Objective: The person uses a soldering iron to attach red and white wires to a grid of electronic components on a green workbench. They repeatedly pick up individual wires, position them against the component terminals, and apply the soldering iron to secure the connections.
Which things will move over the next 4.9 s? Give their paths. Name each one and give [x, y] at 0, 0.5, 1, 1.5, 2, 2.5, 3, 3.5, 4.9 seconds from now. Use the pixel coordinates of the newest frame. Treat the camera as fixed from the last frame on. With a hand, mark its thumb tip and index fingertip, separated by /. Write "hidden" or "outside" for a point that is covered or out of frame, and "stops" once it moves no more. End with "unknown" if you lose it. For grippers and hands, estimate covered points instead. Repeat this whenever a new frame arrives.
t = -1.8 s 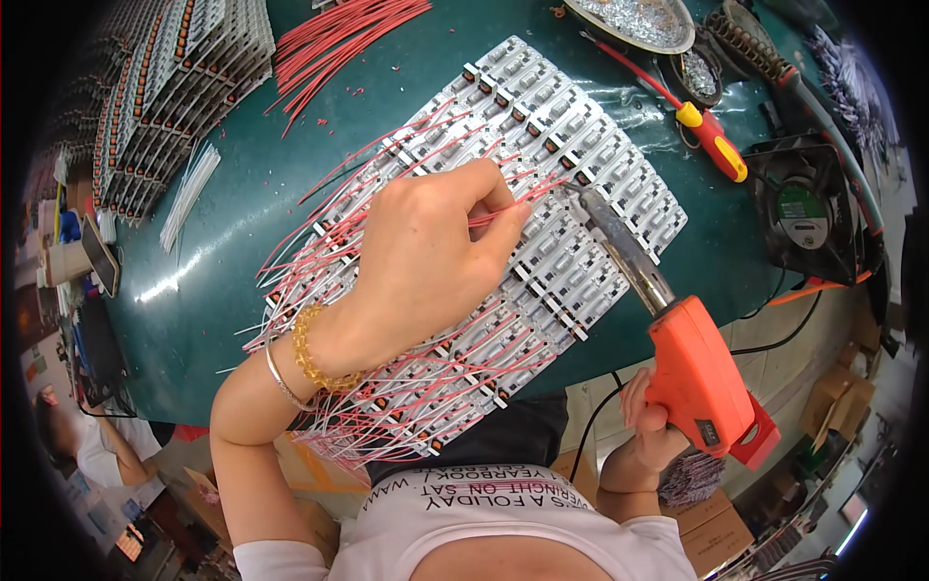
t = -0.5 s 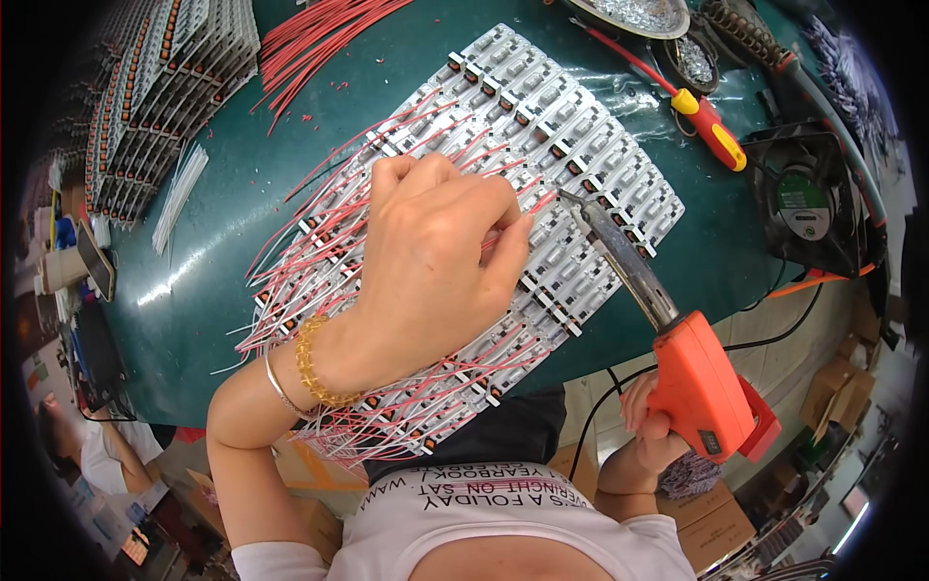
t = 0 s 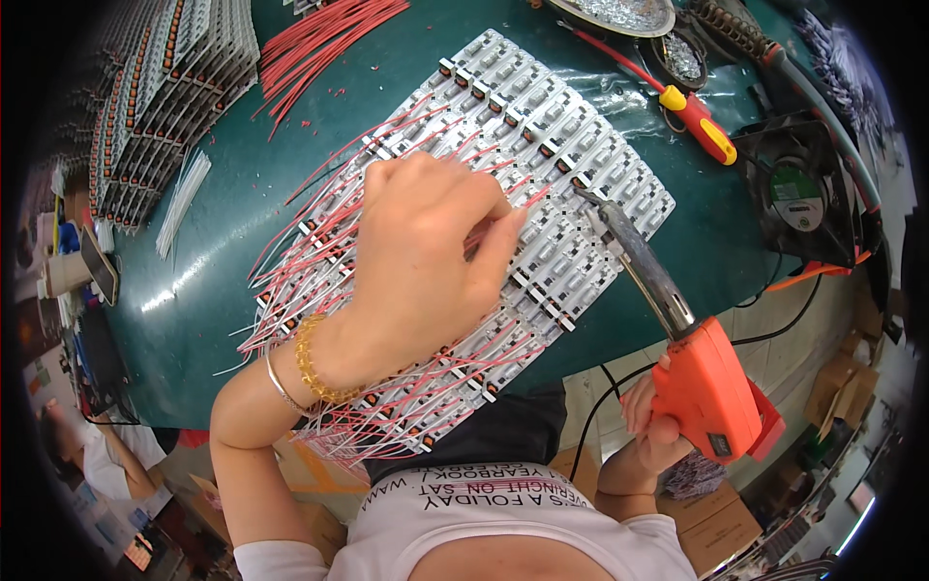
orange soldering gun: [705, 375] [695, 379] [702, 381] [715, 371] [715, 367] [715, 382] [693, 393] [696, 396] [706, 393]
small bunch of red wires: [515, 212] [523, 238] [523, 239] [349, 204] [396, 182] [511, 250] [534, 255] stops
left hand: [508, 220]/[494, 229] [523, 242]/[511, 241] [525, 239]/[510, 239] [375, 194]/[370, 185] [388, 186]/[386, 179] [481, 250]/[474, 250] [516, 256]/[513, 261] [519, 257]/[515, 259] [517, 249]/[509, 252]
right hand: [673, 426]/[670, 349] [644, 436]/[647, 375] [661, 438]/[672, 355] [679, 431]/[669, 343] [677, 426]/[667, 341] [674, 447]/[671, 351] [646, 445]/[648, 389] [645, 451]/[667, 371] [662, 453]/[664, 360]

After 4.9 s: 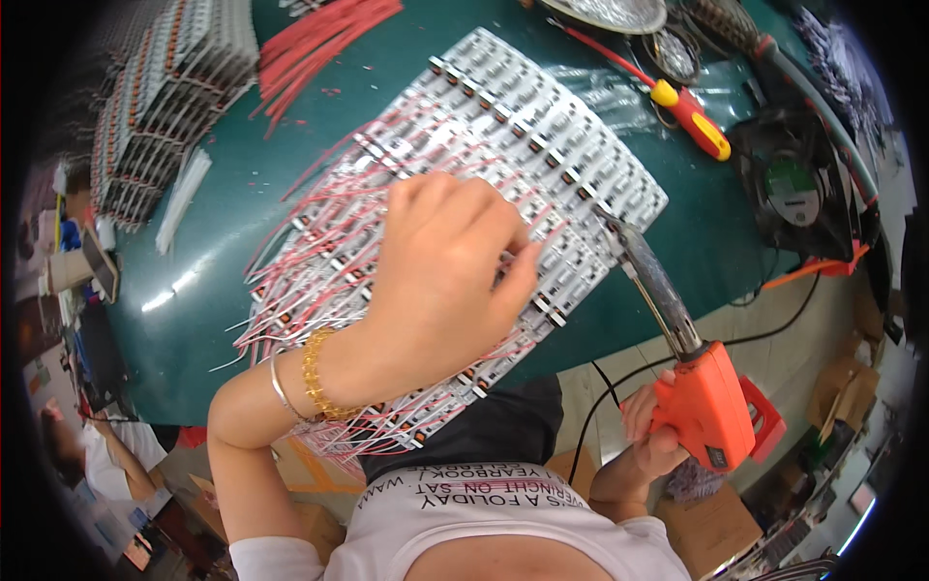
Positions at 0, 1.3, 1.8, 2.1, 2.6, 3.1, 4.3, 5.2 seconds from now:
orange soldering gun: [707, 392] [713, 420] [688, 411] [701, 416] [689, 404] [705, 416] [700, 422] [692, 430]
small bunch of red wires: [534, 247] [545, 264] [550, 256] [552, 255] [552, 252] [554, 250] [566, 264] [579, 283]
left hand: [512, 242]/[504, 245] [530, 269]/[519, 280] [532, 264]/[524, 280] [531, 263]/[526, 278] [533, 263]/[528, 276] [535, 263]/[529, 275] [549, 275]/[545, 286] [558, 290]/[555, 296]
right hand: [661, 454]/[663, 359] [662, 478]/[668, 383] [638, 456]/[628, 430] [647, 455]/[635, 436] [633, 451]/[635, 407] [650, 469]/[667, 385] [666, 456]/[663, 390] [646, 471]/[658, 404]

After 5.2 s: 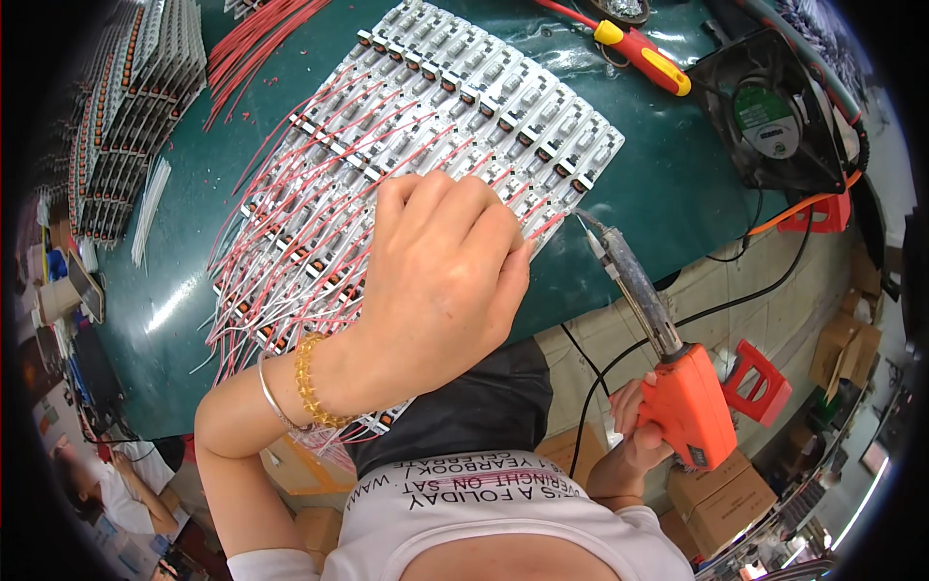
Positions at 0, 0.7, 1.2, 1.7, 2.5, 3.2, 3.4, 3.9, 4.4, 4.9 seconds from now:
orange soldering gun: [691, 392] [819, 363] [728, 73] [701, 156] [718, 187] [541, 181] [548, 189] [583, 199] [587, 220] [558, 223]
white circuit board panel: [411, 214] [411, 214] [404, 232] [398, 266] stops
small bunch of red wires: [533, 237] [315, 14] hidden hidden hidden hidden hidden hidden hidden hidden
small bunch of white wires: hidden hidden hidden [162, 197] [221, 162] [279, 163] [280, 163] [280, 161] [283, 170] [272, 159]
left hand: [512, 248]/[505, 253] [308, 48]/[294, 45] [419, 303]/[411, 243] [168, 191]/[154, 181] [209, 180]/[218, 173] [278, 161]/[276, 181] [278, 166]/[276, 182] [276, 163]/[277, 179] [285, 173]/[279, 186] unknown
right hand: [643, 441]/[651, 367] [745, 358]/[761, 266] [722, 127]/[677, 99] [672, 228]/[635, 169] [566, 381]/[594, 177] [496, 304]/[527, 220] [493, 313]/[531, 246] [514, 326]/[552, 219] [513, 361]/[538, 231] [500, 328]/[539, 249]

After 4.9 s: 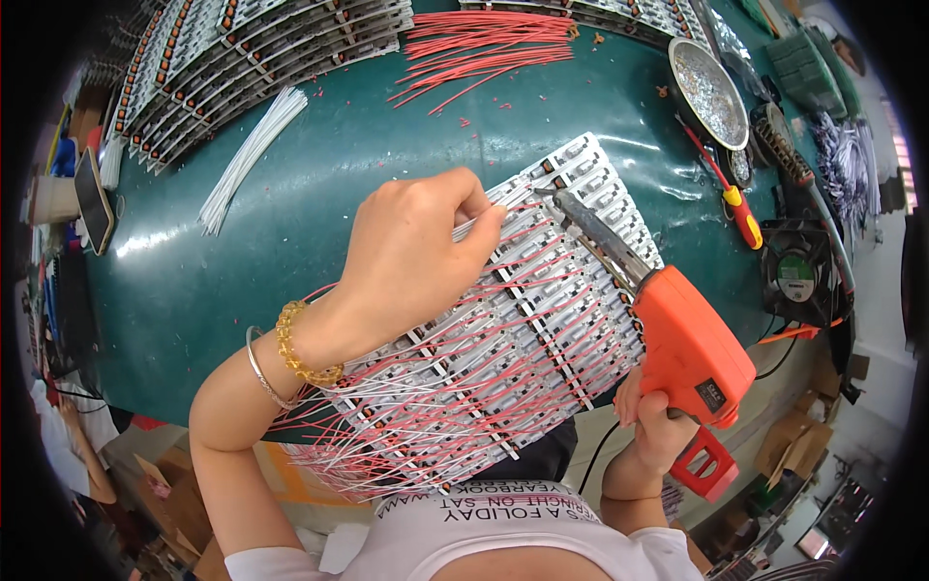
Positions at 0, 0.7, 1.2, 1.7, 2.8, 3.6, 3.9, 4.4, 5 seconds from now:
orange soldering gun: [682, 328] [720, 358] [687, 352] [693, 367] [693, 374] [695, 373] [723, 383] [714, 393] [688, 390]
small bunch of white wires: [490, 191] [495, 172] [515, 222] [515, 220] [531, 232] [534, 230] [543, 235] [543, 255] [546, 254]
right hand: [647, 391]/[647, 336] [676, 420]/[671, 342] [651, 414]/[650, 348] [649, 422]/[657, 352] [660, 437]/[657, 366] [653, 435]/[661, 363] [677, 441]/[681, 370] [674, 454]/[671, 375] [643, 445]/[652, 387]

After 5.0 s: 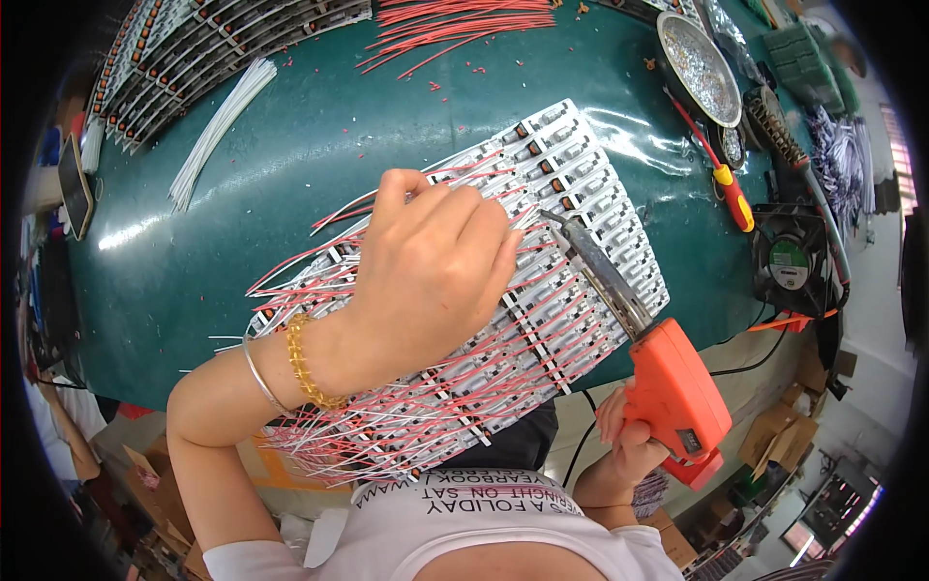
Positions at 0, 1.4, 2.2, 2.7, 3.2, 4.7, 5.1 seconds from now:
orange soldering gun: [674, 376] [665, 395] [682, 410] [663, 410] [675, 412] [685, 416] [689, 423]
small bunch of white wires: [518, 224] [526, 242] [537, 254] [534, 252] [536, 251] [512, 243] [527, 261]
left hand: [505, 237]/[490, 249] [510, 251]/[502, 263] [522, 256]/[513, 266] [519, 258]/[512, 272] [523, 264]/[519, 267] [494, 272]/[495, 272] [515, 273]/[514, 273]
right hand: [625, 433]/[636, 372] [626, 452]/[631, 378] [628, 465]/[639, 384] [597, 451]/[621, 404] [630, 460]/[635, 390] [637, 468]/[641, 388] [654, 474]/[642, 393]

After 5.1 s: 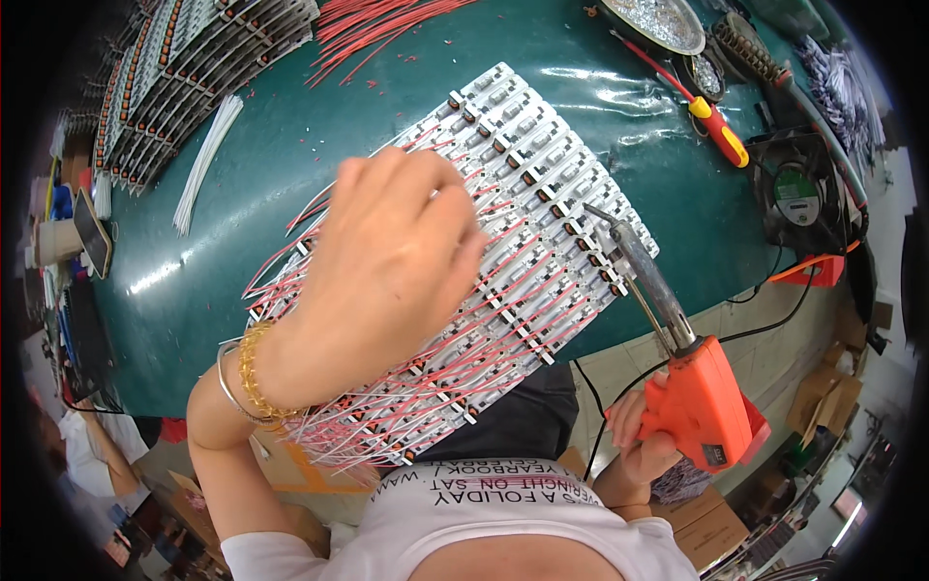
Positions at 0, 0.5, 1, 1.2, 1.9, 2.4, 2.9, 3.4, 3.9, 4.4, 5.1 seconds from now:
orange soldering gun: [704, 389] [679, 389] [688, 392] [692, 385] [703, 375] [712, 367] [694, 411] [676, 400] [685, 405] [696, 416] [683, 407]
small bunch of white wires: [480, 227] [518, 244] [524, 241] hidden hidden hidden hidden hidden hidden hidden hidden
small bunch of white wires: hidden hidden hidden hidden [238, 125] [267, 128] [513, 261] [516, 260] [510, 259] [531, 273] [533, 267]
left hand: [473, 241]/[466, 240] [496, 247]/[482, 251] [503, 246]/[486, 251] [502, 245]/[484, 251] [240, 133]/[230, 132] [260, 147]/[252, 160] [497, 272]/[486, 275] [500, 269]/[490, 273] [496, 267]/[489, 269] [517, 282]/[498, 299] [514, 273]/[507, 286]
right hand: [666, 450]/[650, 360] [622, 446]/[640, 378] [630, 453]/[646, 375] [646, 442]/[652, 360] unknown

